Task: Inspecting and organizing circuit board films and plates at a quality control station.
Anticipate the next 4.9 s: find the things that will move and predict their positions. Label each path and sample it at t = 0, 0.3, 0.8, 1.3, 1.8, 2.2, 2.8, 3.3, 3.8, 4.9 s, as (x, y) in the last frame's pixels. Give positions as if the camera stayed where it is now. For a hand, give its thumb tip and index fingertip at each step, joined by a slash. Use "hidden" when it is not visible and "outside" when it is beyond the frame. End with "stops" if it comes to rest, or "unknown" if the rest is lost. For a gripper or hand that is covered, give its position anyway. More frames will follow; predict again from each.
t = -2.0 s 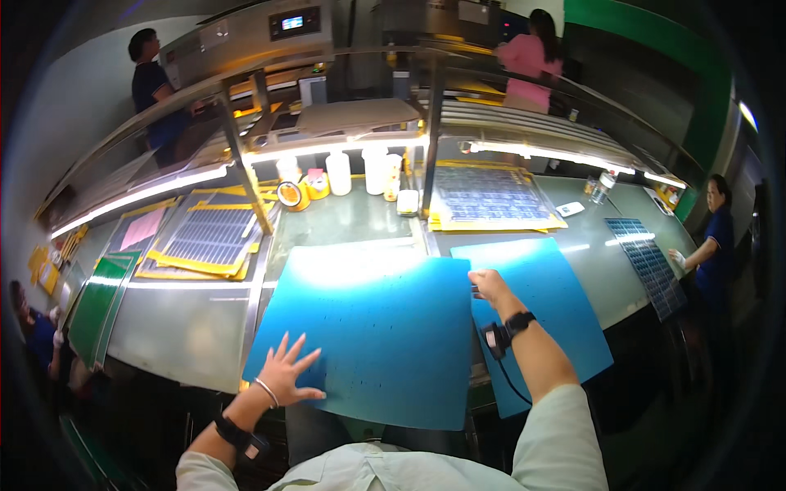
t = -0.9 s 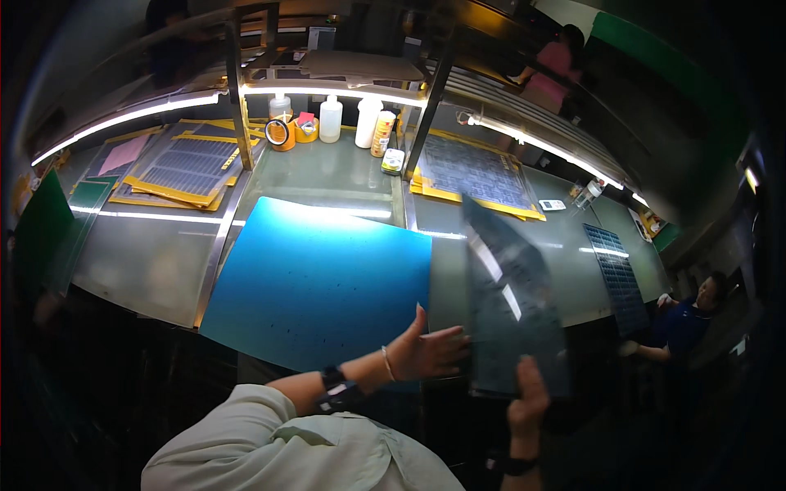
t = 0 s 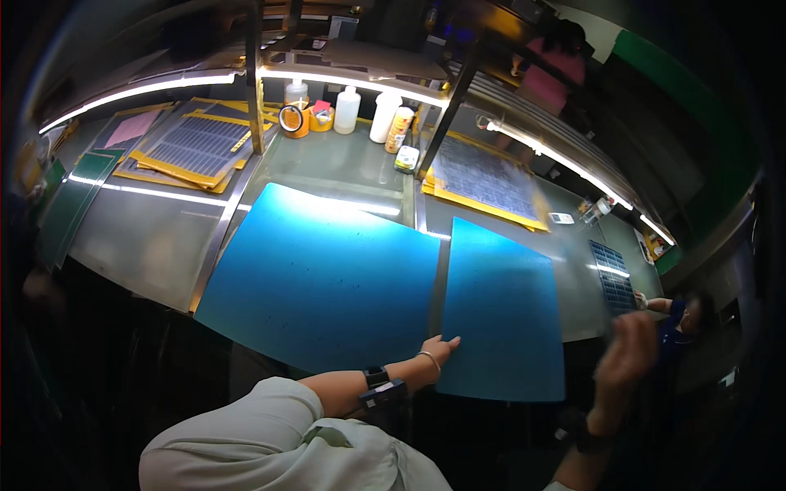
blue coated board: (327, 276) (327, 276) (327, 276) (327, 276) (327, 276) (327, 276) (327, 276) (327, 276) (327, 276) (487, 194)
clear film with circuit traces: (522, 272) (524, 258) (385, 292) (327, 290) (318, 280) (315, 290) (321, 286) (325, 289) (319, 285) (487, 195)
left hand: (461, 336)/(450, 339) (434, 301)/(446, 322) (291, 276)/(299, 270) (248, 209)/(253, 211) (252, 197)/(258, 200) (274, 203)/(265, 197) (286, 204)/(280, 188) (281, 206)/(277, 189) (275, 209)/(261, 189) (256, 224)/(303, 216)
right hand: (622, 323)/(621, 324) (606, 392)/(606, 387) (482, 397)/(483, 395) (422, 398)/(425, 401) (418, 399)/(422, 404) (420, 404)/(425, 408) (425, 397)/(436, 383) (427, 267)/(443, 247) (401, 385)/(429, 357) (557, 387)/(560, 366)

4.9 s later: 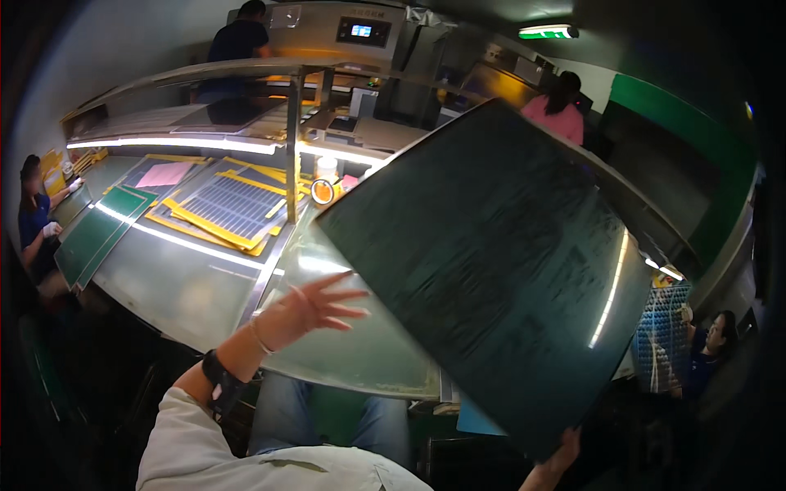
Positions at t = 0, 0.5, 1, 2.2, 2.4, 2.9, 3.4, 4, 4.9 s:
blue coated board: (497, 264) (582, 162) hidden hidden hidden hidden hidden hidden hidden
blue coated board: (479, 417) (479, 417) (521, 355) (586, 472) (563, 486) (549, 469) hidden hidden hidden
left hand: (310, 290)/(349, 286) (342, 421)/(347, 424) (331, 439)/(329, 440) (310, 422)/(311, 424) (308, 422)/(310, 424) (302, 419)/(303, 422) (298, 418)/(299, 420) (303, 417)/(304, 420) (214, 348)/(195, 331)
right hand: (567, 423)/(568, 405) (596, 172)/(594, 164) (560, 410)/(571, 417) outside outside (500, 483)/(499, 489) (494, 479)/(492, 482) (505, 462)/(502, 472) (279, 130)/(283, 123)

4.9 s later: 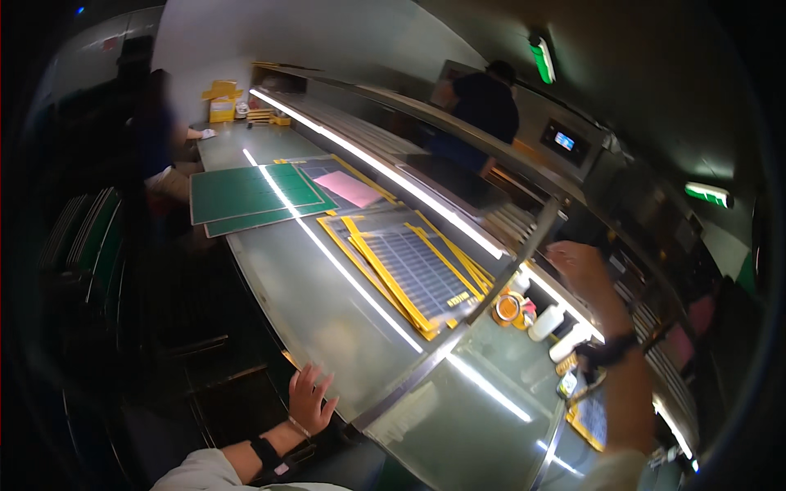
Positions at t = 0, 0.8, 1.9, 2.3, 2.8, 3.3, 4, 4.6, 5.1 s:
black copper-edged board: (454, 182) (431, 190) (337, 322) stops
pale lavender patterned board: hidden (416, 209) (377, 391) stops
black copper-edged board: hidden hidden hidden hidden (238, 416) (179, 409) (200, 391) (408, 426) (450, 478)
clear film with rows of small marks: hidden (440, 193) (337, 322) stops
left hand: (339, 399)/(332, 375) (343, 373)/(335, 352) (245, 356)/(257, 360) (263, 419)/(259, 424) (257, 420)/(255, 423) (174, 410)/(166, 429) (115, 375)/(114, 393) (426, 322)/(414, 320) (496, 430)/(493, 411)
right hand: (551, 263)/(550, 254) (476, 240)/(471, 228) (396, 398)/(392, 372) (392, 405)/(396, 382) (390, 403)/(397, 378) (289, 445)/(292, 436) (292, 448)/(282, 431) outside outside

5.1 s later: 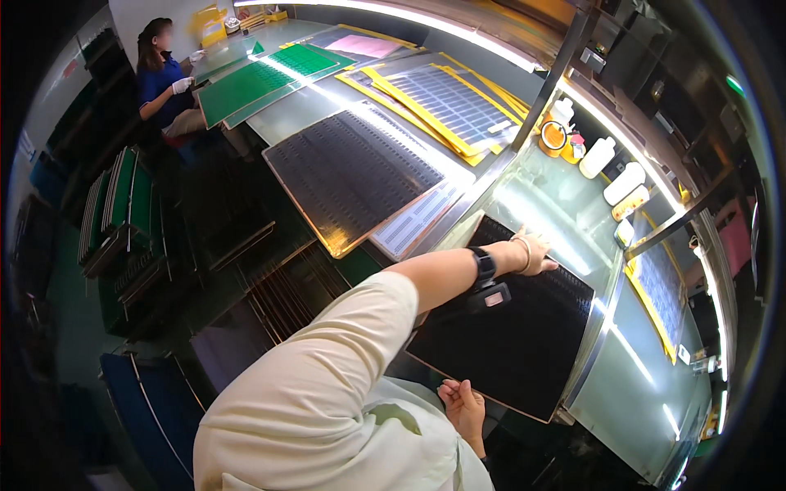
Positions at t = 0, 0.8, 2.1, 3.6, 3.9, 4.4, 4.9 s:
black copper-edged board: (510, 325) (528, 304) stops
clear film with rows of small marks: (352, 174) (350, 179) (455, 279) (528, 297) (521, 302) stops
left hand: (554, 268)/(550, 247) (342, 240)/(347, 254) (366, 176)/(395, 204) (509, 200)/(506, 204) (498, 216)/(491, 202) (498, 213)/(500, 205) (501, 221)/(504, 203)
right hand: (470, 381)/(453, 385) (350, 274)/(350, 254) (530, 390)/(533, 378) (539, 410)/(538, 415) (538, 418)/(539, 422) (539, 417)/(540, 422) (557, 375)/(579, 349)

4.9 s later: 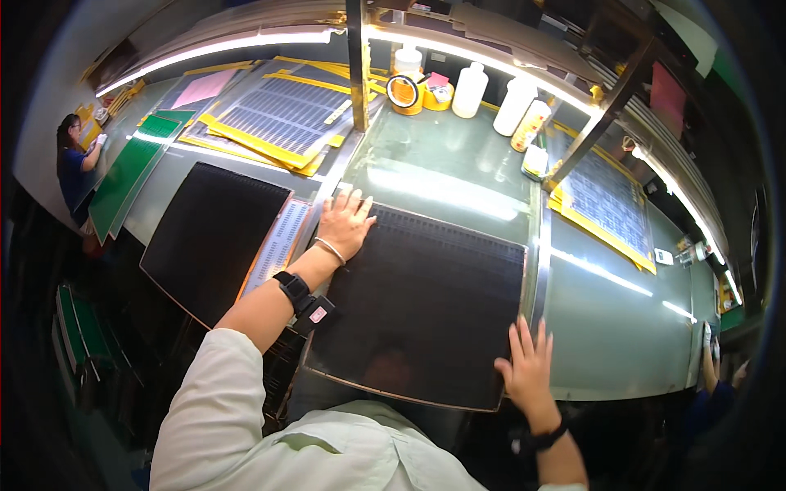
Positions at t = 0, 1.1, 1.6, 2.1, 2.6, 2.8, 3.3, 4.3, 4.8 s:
black copper-edged board: (216, 241) (216, 241) (216, 241) (215, 239) (212, 241) (209, 236) (237, 165) (201, 282) (213, 280)
pale lavender patterned board: (278, 245) (278, 245) (278, 245) (278, 245) (278, 245) (278, 245) (192, 284) (207, 232) (207, 232)
black copper-edged board: (424, 307) (409, 319) (391, 326) (449, 286) (353, 324) stops
clear film with rows of small marks: (424, 307) (413, 314) (396, 319) hidden hidden hidden hidden hidden hidden
clear film with rows of small marks: hidden hidden hidden hidden hidden hidden hidden (175, 306) (170, 258)
left hand: (371, 220)/(367, 199) (321, 356)/(325, 366) (261, 301)/(282, 312) (181, 289)/(193, 300) (194, 285)/(204, 283) (197, 289)/(198, 280) (186, 312)/(210, 300) (162, 337)/(182, 308) (183, 328)/(198, 317)
right hand: (501, 362)/(517, 328) (499, 416)/(514, 379) (542, 348)/(533, 331) (562, 222)/(541, 225) (540, 326)/(530, 317) (379, 391)/(373, 373) (304, 171)/(298, 159) (240, 382)/(225, 367) (193, 204)/(187, 201)

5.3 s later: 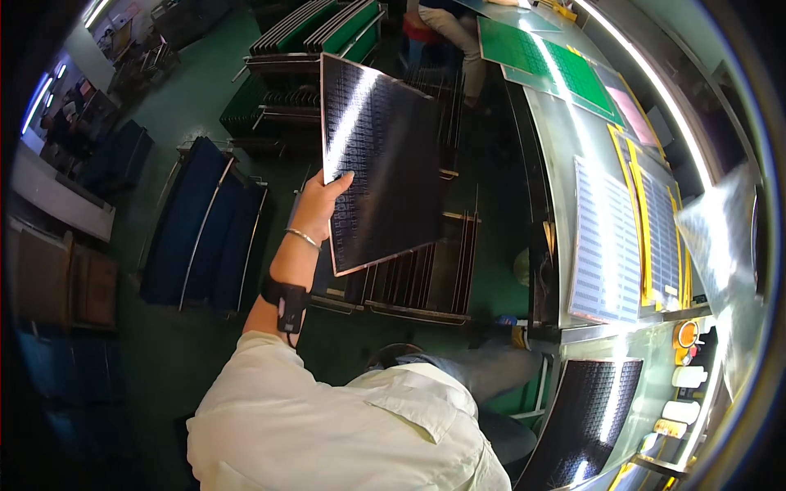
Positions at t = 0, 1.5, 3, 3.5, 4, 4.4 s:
black copper-edged board: (381, 166) (438, 247) hidden hidden hidden hidden
clear film with rows of small marks: hidden (546, 458) (520, 423) (582, 431) (580, 428) (579, 425)
left hand: (353, 177)/(356, 171) (439, 270)/(436, 256) (488, 400)/(487, 393) (563, 372)/(571, 367) (561, 364)/(569, 357) (564, 365)/(574, 361)

